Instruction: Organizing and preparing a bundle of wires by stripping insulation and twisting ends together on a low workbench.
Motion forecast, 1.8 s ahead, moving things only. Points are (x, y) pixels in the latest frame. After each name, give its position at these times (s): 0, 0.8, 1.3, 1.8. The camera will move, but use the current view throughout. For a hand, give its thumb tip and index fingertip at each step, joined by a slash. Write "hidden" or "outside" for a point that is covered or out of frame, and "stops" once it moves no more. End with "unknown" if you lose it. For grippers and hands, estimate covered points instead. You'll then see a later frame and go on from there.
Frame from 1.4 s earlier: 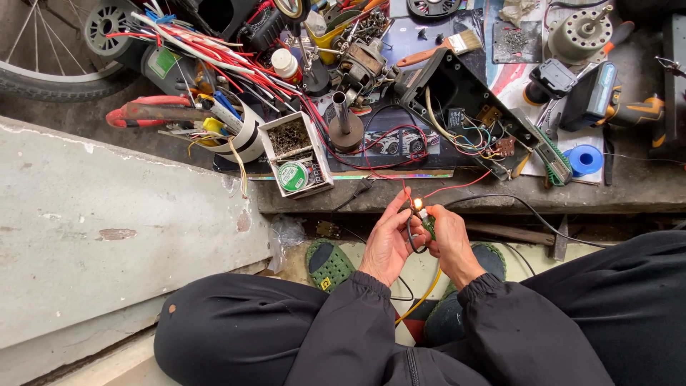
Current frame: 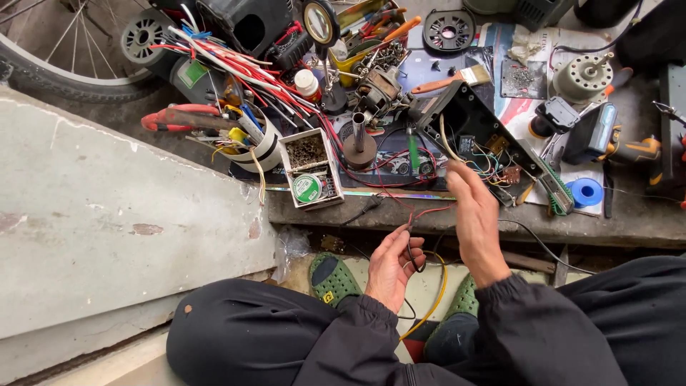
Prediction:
left hand: (404, 234)/(406, 226) (413, 266)/(415, 247) (409, 256)/(411, 249) (421, 261)/(418, 247)
right hand: (451, 178)/(446, 167) (433, 222)/(413, 206) (437, 220)/(422, 205) (434, 221)/(429, 206)

